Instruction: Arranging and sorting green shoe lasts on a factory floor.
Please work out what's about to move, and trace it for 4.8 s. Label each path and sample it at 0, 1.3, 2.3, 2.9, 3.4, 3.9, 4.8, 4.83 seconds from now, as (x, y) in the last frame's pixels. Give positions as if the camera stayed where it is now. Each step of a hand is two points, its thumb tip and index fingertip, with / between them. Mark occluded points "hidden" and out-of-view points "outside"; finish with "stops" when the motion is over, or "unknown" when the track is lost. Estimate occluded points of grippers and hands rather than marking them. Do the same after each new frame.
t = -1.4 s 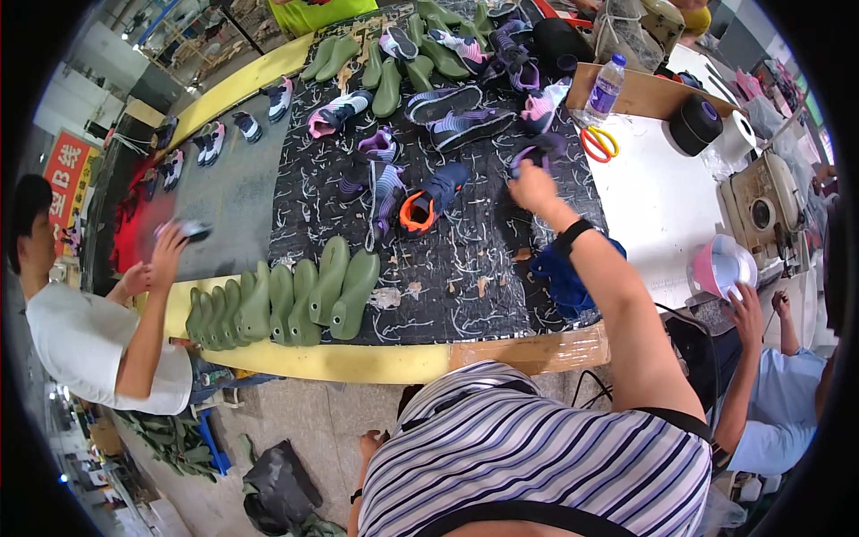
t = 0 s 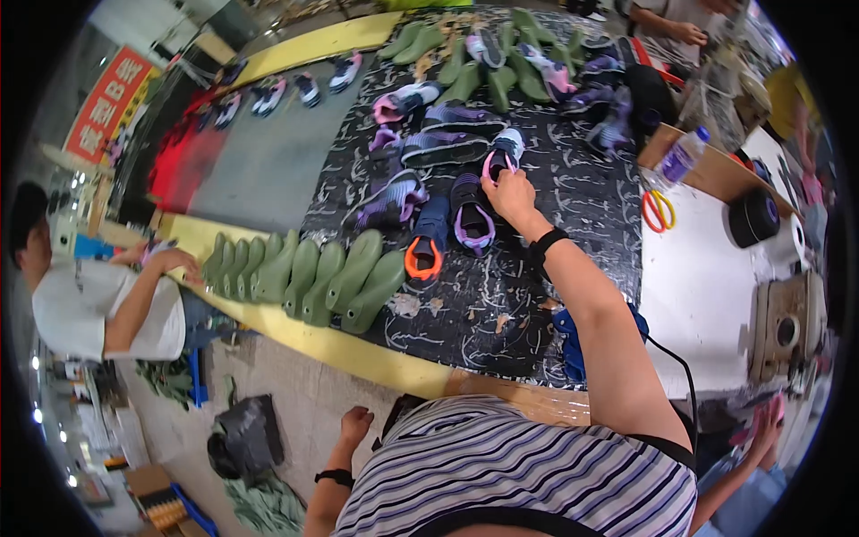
pink, white and purple sneaker: (503, 157) (324, 201) hidden hidden hidden hidden hidden hidden
left hand: (372, 414)/(366, 410) (395, 446)/(396, 448) (413, 498)/(422, 496) (357, 511)/(366, 508) outside (283, 530)/(286, 528) (268, 524)/(266, 526) (270, 524)/(267, 526)
right hand: (483, 181)/(502, 182) (427, 348)/(426, 339) (348, 442)/(346, 430) (295, 456)/(300, 451) (262, 486)/(263, 478) (250, 500)/(254, 495) stops

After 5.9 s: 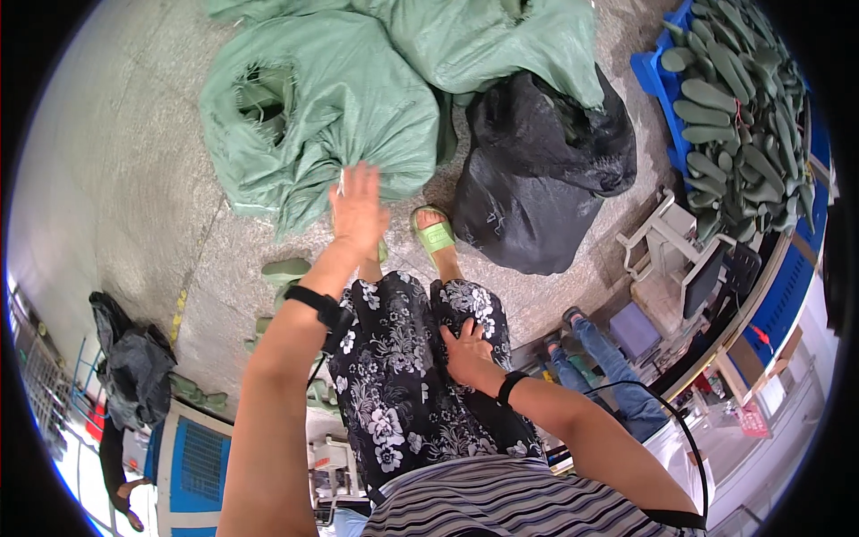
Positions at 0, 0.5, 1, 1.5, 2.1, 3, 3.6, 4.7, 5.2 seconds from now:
black woven sack of shoe lasts: (540, 172) (528, 172) (530, 184) (518, 180) (517, 177) (521, 165) stops
left hand: (381, 210)/(372, 166) (504, 184)/(515, 157) (506, 213)/(507, 203) (506, 232)/(517, 225) (495, 241)/(502, 228) (388, 398)/(369, 387) (412, 417)/(417, 415) (477, 450)/(483, 445) (472, 461)/(476, 456)
right hand: (455, 362)/(445, 328) (463, 362)/(457, 326) (503, 288)/(502, 285) (542, 188)/(550, 171) (542, 171)/(544, 147) (484, 348)/(488, 317) (472, 347)/(478, 336) (417, 422)/(408, 410) (450, 442)/(450, 441)

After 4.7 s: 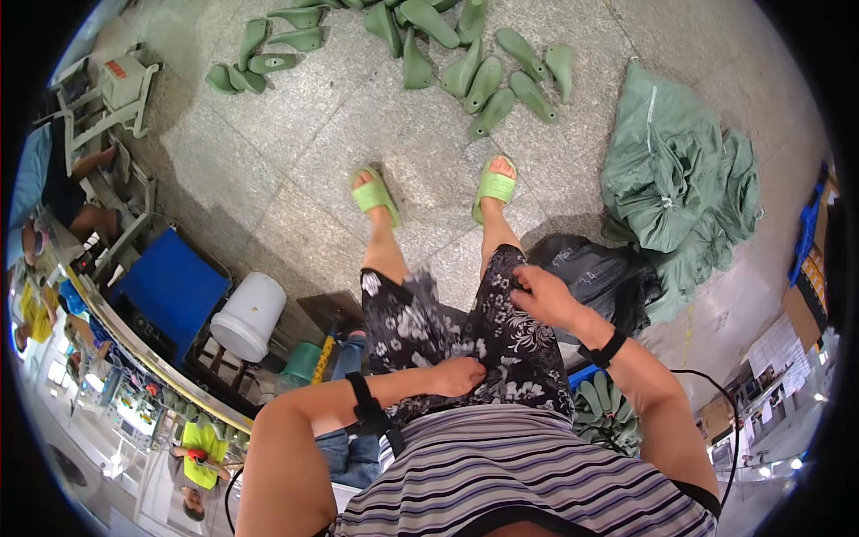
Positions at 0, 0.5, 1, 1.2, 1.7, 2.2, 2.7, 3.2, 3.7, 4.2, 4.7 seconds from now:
green shoe last: (491, 113) (491, 113) (491, 113) (491, 113) (452, 143) (364, 88) (370, 118) stops
green shoe last: (416, 62) (416, 62) (416, 62) (416, 62) (414, 72) (346, 106) (325, 117) stops
green shoe last: (272, 62) (272, 62) (272, 62) (272, 62) (272, 62) (272, 62) (276, 64) (278, 68) (263, 88) (263, 143) (263, 143)
green shoe last: (298, 39) (298, 39) (298, 39) (298, 39) (298, 39) (298, 39) (298, 39) (297, 47) (290, 90) (289, 158) (289, 158)
green shoe last: (247, 79) (247, 79) (247, 79) (247, 79) (247, 79) (247, 79) (247, 79) (247, 79) (247, 79) (247, 79) (274, 69)
left hand: (479, 381)/(476, 379) (346, 366)/(350, 363) (361, 175)/(356, 184) (401, 72)/(395, 70) (414, 86)/(417, 79) (345, 127)/(347, 134) (287, 58)/(271, 67) (287, 85)/(278, 72) (292, 104)/(280, 108) (261, 136)/(253, 127) (278, 71)/(274, 63)
right hand: (515, 292)/(519, 272) (407, 328)/(408, 326) (473, 173)/(482, 163) (488, 127)/(506, 113) (450, 163)/(462, 145) (360, 117)/(363, 94) (327, 58)/(317, 43) (300, 71)/(302, 44) (302, 92)/(304, 85) (368, 67)/(371, 60) (346, 74)/(347, 54)

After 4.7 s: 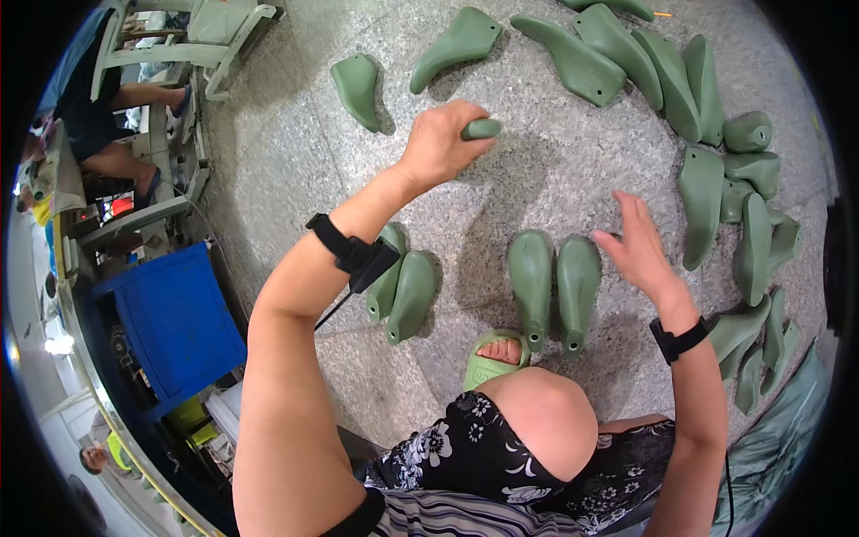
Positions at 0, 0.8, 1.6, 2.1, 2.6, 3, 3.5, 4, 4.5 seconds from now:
green shoe last: (472, 130) (573, 155) (523, 211) stops
green shoe last: (456, 47) (448, 103) (487, 224) stops
green shoe last: (357, 89) (357, 89) (346, 83) (497, 87) (608, 151) (608, 147) (634, 149) (630, 145) (634, 191)
green shoe last: (573, 60) (573, 60) (573, 60) (573, 60) (586, 68) (583, 64) (606, 65) stops
green shoe last: (621, 50) (621, 50) (621, 50) (621, 50) (621, 50) (621, 50) (621, 50) (639, 82) (594, 188)
left hand: (482, 141)/(481, 118) (410, 116)/(405, 102) (364, 99)/(329, 91) (462, 85)/(451, 71) (575, 83)/(561, 68) (576, 36)/(513, 40) (607, 72)/(621, 29) (627, 92)/(637, 72) (602, 155)/(586, 152)
right hand: (602, 235)/(618, 196) (567, 170)/(586, 141) (578, 205)/(599, 209) (584, 202)/(589, 201) (607, 191)/(625, 160) (605, 191)/(617, 152) (629, 191)/(642, 163) (620, 183)/(641, 152) (634, 202)/(632, 221)

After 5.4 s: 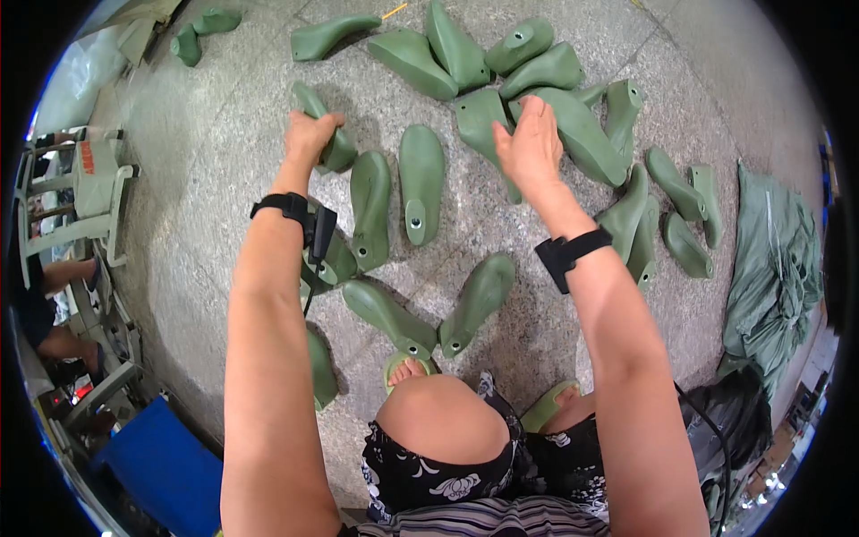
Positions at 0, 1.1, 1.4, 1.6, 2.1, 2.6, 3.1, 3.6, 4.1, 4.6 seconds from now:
green shoe last: (476, 302) (476, 302) (476, 302) (476, 302) (498, 306) (416, 311) (373, 351) stops
green shoe last: (388, 317) (388, 317) (388, 317) (399, 309) (462, 278) (376, 292) (339, 352) stops
green shoe last: (337, 255) (337, 255) (337, 255) (337, 255) (337, 255) (337, 255) (316, 239) (269, 235) (249, 247) (249, 247)
green shoe last: (311, 274) (311, 274) (311, 274) (311, 274) (311, 274) (311, 274) (281, 254) (239, 240) (232, 268) (232, 268)
green shoe last: (420, 181) (420, 181) (420, 181) (420, 181) (420, 181) (420, 181) (420, 181) (420, 181) (423, 179) (392, 214)
green shoe last: (323, 128) (541, 200) (513, 198) stops
green shoe last: (370, 208) (370, 208) (370, 208) (370, 208) (370, 208) (370, 208) (370, 208) (370, 208) (372, 181) (349, 197)
left hand: (335, 117)/(307, 120) (385, 272)/(381, 265) (428, 340)/(397, 309) (424, 362)/(421, 329) (485, 351)/(469, 325) (386, 350)/(369, 336) (345, 264)/(297, 247) (269, 269)/(246, 266) (425, 193)/(391, 192) (393, 239)/(359, 233)
right hand: (506, 124)/(524, 106) (561, 159)/(571, 169) (512, 170)/(517, 143) (483, 272)/(480, 248) (516, 315)/(495, 274) (508, 268)/(513, 252) (495, 275)/(501, 257) (498, 275)/(507, 262) (486, 275)/(494, 258) (487, 276)/(492, 258)

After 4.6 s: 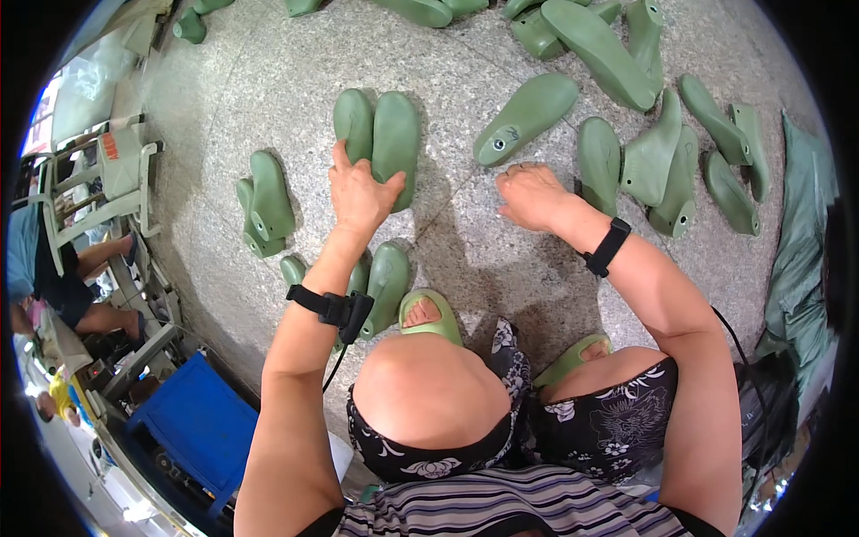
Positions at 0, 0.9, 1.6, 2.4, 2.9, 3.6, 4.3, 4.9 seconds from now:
green shoe last: (395, 145) (306, 173) stops
green shoe last: (525, 119) (538, 116) (393, 193) stops
green shoe last: (353, 134) (284, 185) stops
green shoe last: (597, 165) (596, 177) (425, 190) stops
green shoe last: (416, 11) (416, 11) (416, 11) (367, 43) (367, 38) (348, 39) stops
green shoe last: outside outside outside outside outside outside (402, 37) (399, 53)
left hand: (399, 172)/(365, 169) (519, 153)/(528, 110) (385, 116)/(370, 75) (389, 55)/(369, 37) (386, 34)/(369, 20) outside (437, 61)/(407, 22) (432, 101)/(398, 46)
right hand: (505, 209)/(511, 190) (585, 198)/(619, 160) (513, 112)/(525, 87) (531, 158)/(541, 116) (531, 158)/(541, 124) stops

